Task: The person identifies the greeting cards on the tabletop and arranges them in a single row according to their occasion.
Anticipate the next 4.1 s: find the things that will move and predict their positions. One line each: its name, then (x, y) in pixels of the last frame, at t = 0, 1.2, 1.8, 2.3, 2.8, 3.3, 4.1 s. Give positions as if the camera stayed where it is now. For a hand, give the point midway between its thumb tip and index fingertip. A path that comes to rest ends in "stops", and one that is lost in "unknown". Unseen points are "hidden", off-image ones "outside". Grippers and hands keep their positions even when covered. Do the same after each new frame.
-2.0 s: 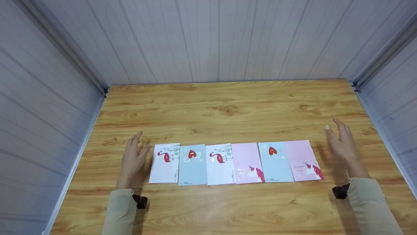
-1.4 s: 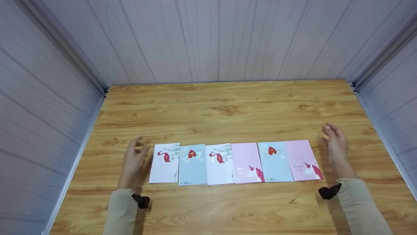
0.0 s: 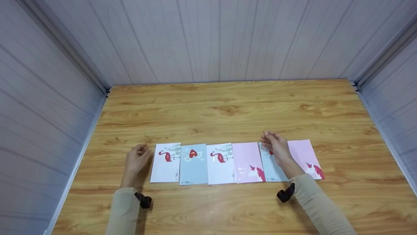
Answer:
left hand: (146, 146) (149, 148) (154, 146) stops
right hand: (263, 131) (218, 142) (195, 147) (183, 144) (179, 147) (174, 148) (175, 149)

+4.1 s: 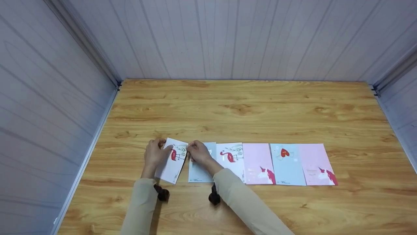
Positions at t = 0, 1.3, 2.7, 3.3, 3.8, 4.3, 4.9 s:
white flamingo greeting card: (172, 161) (183, 149) (184, 132) (186, 128) (186, 122) stops
left hand: (166, 143) (169, 150) (170, 135) (172, 142) (173, 135) (173, 130) (174, 131)
right hand: (185, 146) (197, 137) (194, 146) (196, 141) (197, 134) stops

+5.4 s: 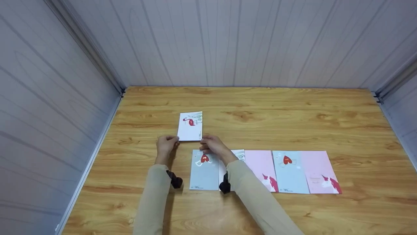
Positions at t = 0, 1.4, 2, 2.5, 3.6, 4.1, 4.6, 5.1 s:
white flamingo greeting card: (236, 159) (236, 159) (236, 159) (236, 159) (238, 179) (237, 178) (236, 176) (236, 173)
left hand: (176, 137) (195, 135) (214, 146) (217, 151) (218, 150) (217, 151) (217, 150) (217, 147)
right hand: (199, 138) (224, 137) (242, 142) (243, 147) (241, 150) (243, 149) (243, 147) (243, 145)

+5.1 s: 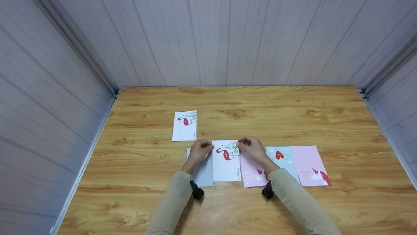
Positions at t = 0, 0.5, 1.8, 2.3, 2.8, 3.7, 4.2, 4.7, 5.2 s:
white flamingo greeting card: (226, 161) (226, 155) (225, 144) (226, 138) (227, 134) (219, 126) (212, 123) (209, 124) (209, 123)
left hand: (211, 145) (210, 140) (207, 139) (213, 144) (213, 149) (207, 141) (199, 134) stops
right hand: (236, 142) (236, 146) (237, 153) (237, 148) (237, 145) (231, 134) (224, 130) (220, 131) (219, 132)

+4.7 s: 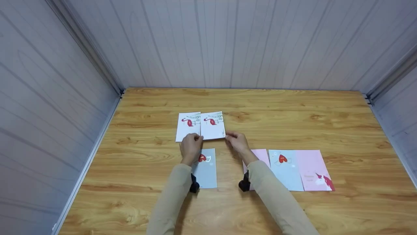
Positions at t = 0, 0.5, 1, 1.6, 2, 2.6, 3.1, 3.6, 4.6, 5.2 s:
left hand: (200, 137) (200, 137) (199, 138) (198, 138) (198, 138) (197, 143) (191, 148) (192, 153) stops
right hand: (224, 133) (222, 133) (222, 134) (222, 135) (222, 135) (224, 142) (224, 145) (224, 147) (213, 150) (212, 151)

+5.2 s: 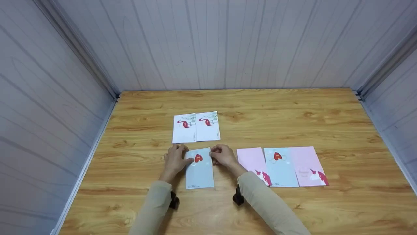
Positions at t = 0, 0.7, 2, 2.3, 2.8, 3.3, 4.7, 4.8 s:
light blue greeting card with red heart: (199, 168) (200, 166) (201, 160) (200, 156) (198, 153) (199, 151) (217, 135) (219, 133)
left hand: (189, 154) (187, 154) (186, 148) (184, 145) (182, 144) (184, 146) (204, 152) (206, 150)
right hand: (208, 151) (210, 152) (211, 153) (211, 156) (210, 161) (211, 160) (228, 148) (230, 146)

